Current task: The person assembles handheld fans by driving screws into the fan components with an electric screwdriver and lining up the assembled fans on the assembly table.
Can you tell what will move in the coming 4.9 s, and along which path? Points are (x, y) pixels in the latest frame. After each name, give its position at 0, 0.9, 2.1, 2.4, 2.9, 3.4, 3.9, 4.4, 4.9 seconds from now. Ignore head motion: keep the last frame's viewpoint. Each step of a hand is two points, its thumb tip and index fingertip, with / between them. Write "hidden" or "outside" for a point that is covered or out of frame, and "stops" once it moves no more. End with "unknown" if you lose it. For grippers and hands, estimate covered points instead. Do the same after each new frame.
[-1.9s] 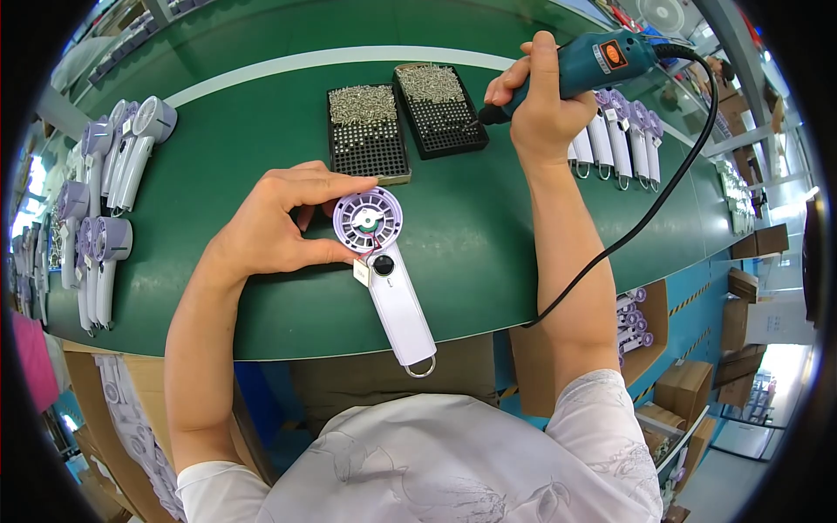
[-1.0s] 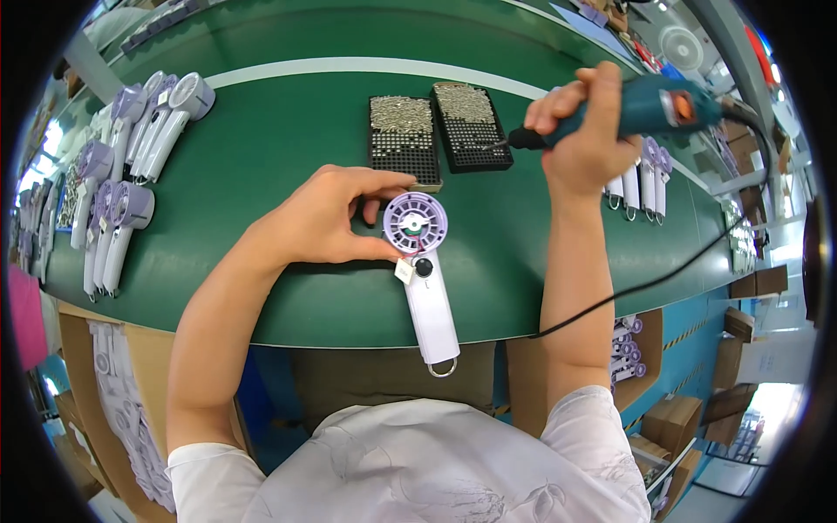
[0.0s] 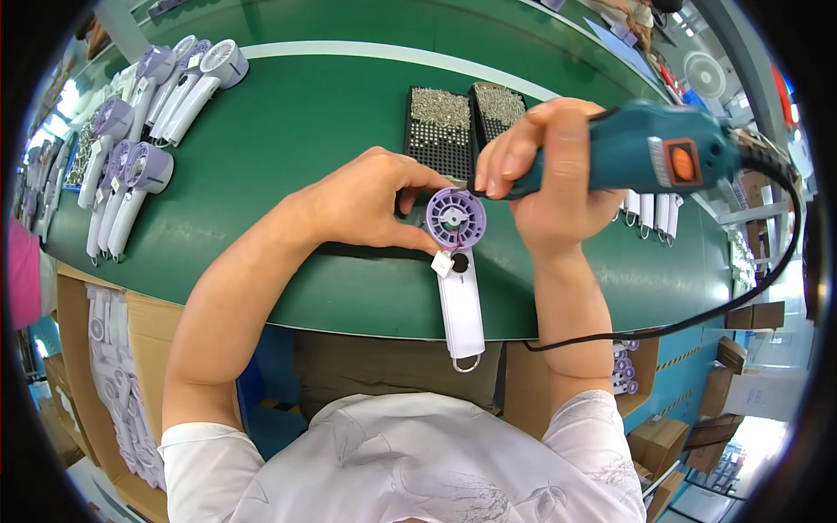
teal electric screwdriver: (615, 154) (565, 80) (529, 59) (518, 58) (597, 80) (593, 86) (587, 82) (556, 90) (532, 112)
white and purple handheld fan: (459, 275) (456, 269) (441, 267) (441, 267) (430, 256) (431, 256) (433, 254) stops
left hand: (435, 252)/(454, 194) (430, 250)/(443, 192) (412, 246)/(441, 184) (411, 245)/(438, 184) (398, 236)/(402, 176) (395, 235)/(402, 177) (402, 237)/(398, 180) (399, 237)/(400, 180) (409, 235)/(411, 179)
right hand: (555, 111)/(535, 113) (517, 68)/(488, 74) (495, 30)/(480, 44) (462, 42)/(460, 62) (605, 42)/(543, 38) (570, 58)/(498, 61) (524, 68)/(471, 82) (455, 97)/(441, 108) (478, 117)/(483, 134)

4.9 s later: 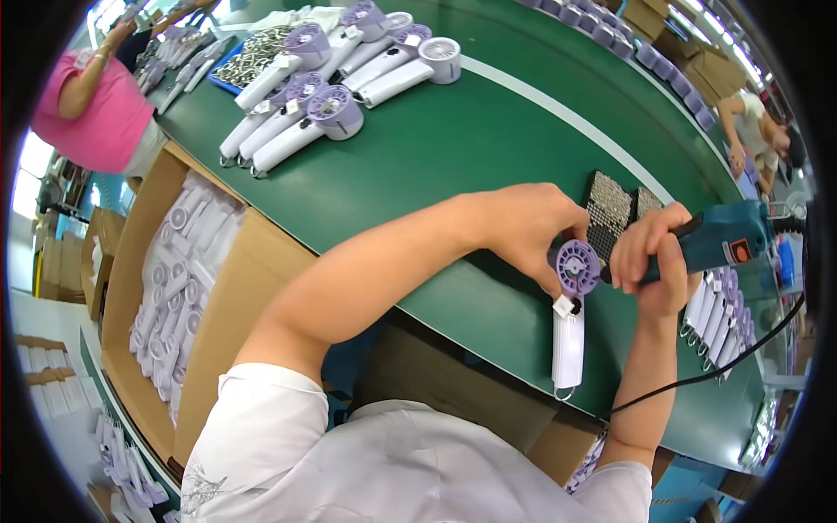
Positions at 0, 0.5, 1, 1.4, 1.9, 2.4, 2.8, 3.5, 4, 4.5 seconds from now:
teal electric screwdriver: (693, 246) (690, 240) (628, 328) (559, 332) (719, 415) (740, 371) (746, 375) (762, 365) (637, 267) (632, 287)
white and purple handheld fan: (570, 314) (567, 317) (584, 328) (580, 310) (741, 416) (739, 366) (740, 359) stops
white and purple handheld fan: (279, 69) (279, 69) (279, 69) (279, 69) (279, 69) (279, 69) (279, 69) (286, 58) (503, 123) (569, 171)
left hand: (554, 291)/(572, 246) (556, 291)/(575, 243) (554, 281)/(575, 242) (548, 280)/(565, 240) (551, 252)/(558, 233) (562, 274)/(552, 259) (491, 192)/(481, 185) (279, 81)/(263, 78) (522, 180)/(509, 144) (585, 189)/(586, 183)
right hand: (663, 234)/(656, 244) (665, 233)/(653, 231) (599, 340)/(626, 304) (550, 352)/(578, 334) (705, 411)/(711, 414) (726, 370)/(730, 381) (742, 368)/(741, 380) (773, 337)/(774, 312) (591, 261)/(588, 241) (567, 289)/(599, 260)

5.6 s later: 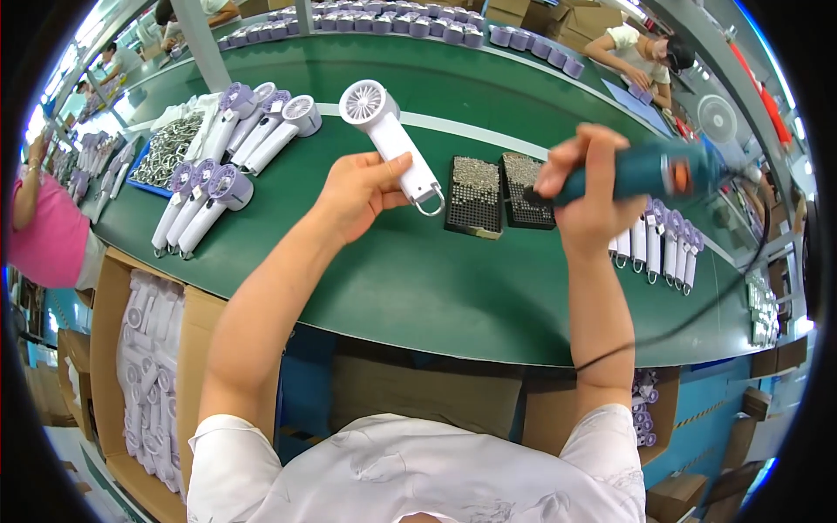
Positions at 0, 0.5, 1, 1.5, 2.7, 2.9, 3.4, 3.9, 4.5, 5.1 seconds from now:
teal electric screwdriver: (628, 174) (552, 134) (537, 141) (534, 140) (520, 165) (512, 167) (418, 130) (380, 122) (561, 170) (477, 226)
white and purple handheld fan: (391, 141) (415, 162) (415, 177) (416, 176) (415, 175) (413, 177) (398, 128) (369, 117) (399, 199) (423, 281)
left hand: (404, 155)/(414, 162) (418, 181)/(421, 186) (426, 197)/(421, 201) (428, 196)/(424, 203) (433, 195)/(426, 207) (431, 196)/(425, 208) (373, 183)/(375, 171) (350, 167)/(355, 160) (396, 241)/(374, 226) (412, 322)/(396, 291)
right hand: (589, 140)/(572, 132) (532, 105)/(518, 120) (512, 103)/(500, 122) (507, 108)/(496, 125) (524, 144)/(476, 136) (493, 147)/(469, 145) (390, 163)/(409, 147) (367, 153)/(396, 153) (528, 152)/(522, 166) (451, 238)/(452, 235)

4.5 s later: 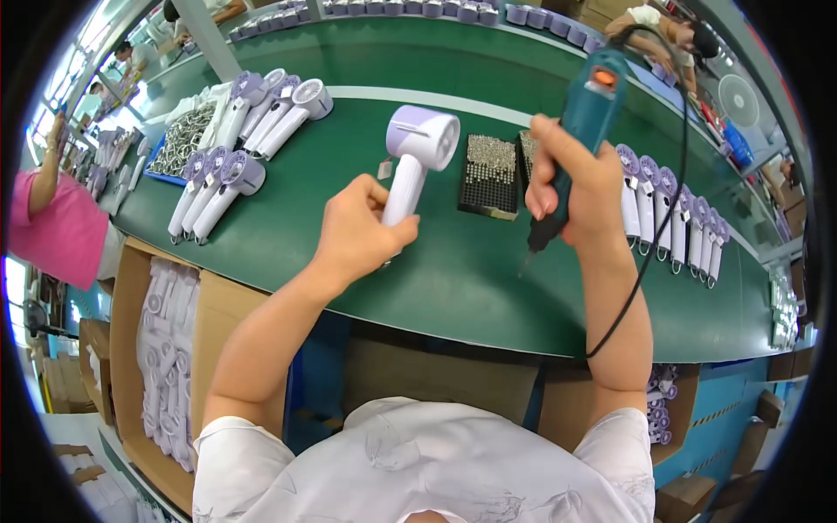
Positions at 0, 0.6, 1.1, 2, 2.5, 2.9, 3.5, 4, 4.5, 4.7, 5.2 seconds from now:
teal electric screwdriver: (578, 144) (492, 205) (495, 204) (556, 167) (596, 111) (581, 117) (575, 118) (589, 119) (557, 141) stops
white and purple handheld fan: (409, 177) (428, 262) (438, 268) (453, 277) (467, 277) stops
left hand: (407, 221)/(385, 205) (424, 305)/(406, 272) (428, 244)/(448, 187) (444, 254)/(452, 204) (457, 261)/(467, 209) (458, 262)/(472, 209) stops
right hand: (541, 124)/(536, 140) (464, 217)/(466, 214) (461, 209)/(470, 214) (515, 165)/(523, 179) (569, 80)/(557, 86) (561, 81)/(548, 95) (553, 84)/(542, 102) (565, 93)/(548, 96) (576, 101)/(499, 106) (560, 107)/(486, 117) (553, 105)/(491, 115)

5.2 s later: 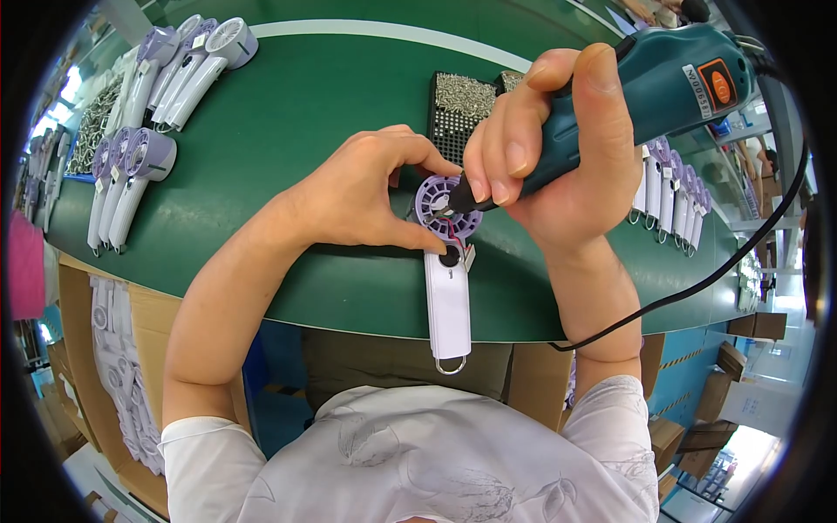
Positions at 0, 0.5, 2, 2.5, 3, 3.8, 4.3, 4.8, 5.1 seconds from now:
teal electric screwdriver: (615, 115) (566, 116) (601, 138) (594, 144) (603, 142) (617, 139) (681, 183) (668, 186) (662, 188)
white and purple handheld fan: (449, 265) (448, 266) (431, 263) (427, 262) (419, 256) (436, 265) (470, 272) stops
left hand: (434, 247)/(449, 176) (439, 236)/(448, 168) (418, 246)/(437, 166) (413, 247)/(431, 166) (411, 238)/(429, 155) (422, 246)/(440, 168) (454, 252)/(466, 181) stops
right hand: (614, 60)/(517, 53) (430, 139)/(436, 137) (637, 68)/(616, 90) (628, 67)/(611, 87) (624, 66)/(607, 87) (652, 76)/(630, 97) (723, 153)/(671, 108) (667, 145)/(603, 101) (641, 136)/(600, 118)

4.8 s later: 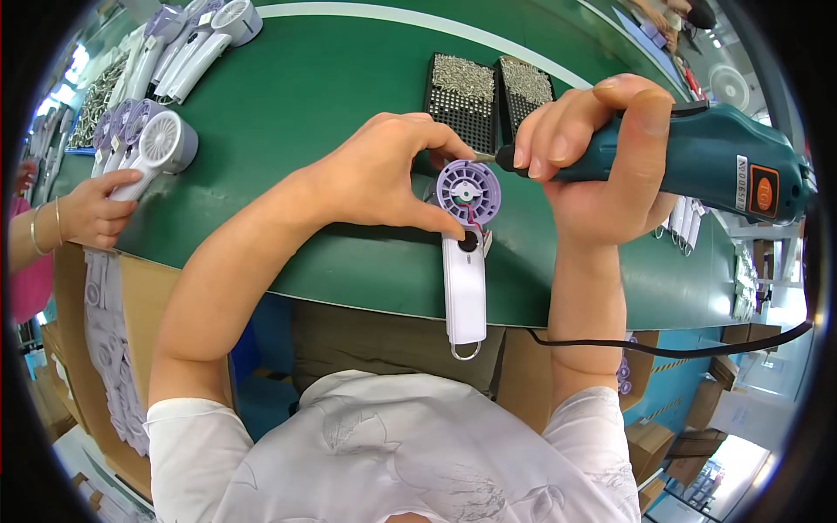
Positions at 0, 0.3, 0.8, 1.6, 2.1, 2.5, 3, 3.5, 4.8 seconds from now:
teal electric screwdriver: (667, 154) (661, 155) (597, 83) (669, 93) (594, 64) (588, 62) (545, 26) (656, 81) (634, 93)
white and purple handheld fan: (466, 251) (467, 251) (464, 252) (459, 252) (443, 248) (447, 248) (456, 250) (443, 245) (445, 249)
left hand: (453, 230)/(469, 160) (455, 232)/(470, 159) (458, 234)/(459, 159) (446, 233)/(454, 163) (429, 225)/(430, 158) (432, 227)/(434, 159) (447, 234)/(454, 166) (431, 228)/(434, 155) (431, 225)/(429, 158)
right hand: (665, 114)/(600, 70) (639, 102)/(598, 87) (511, 62)/(514, 66) (663, 47)/(622, 34) (565, 21)/(545, 30) (561, 21)/(541, 29) (489, 5)/(492, 17) (660, 33)/(598, 19) (596, 61)/(527, 48)

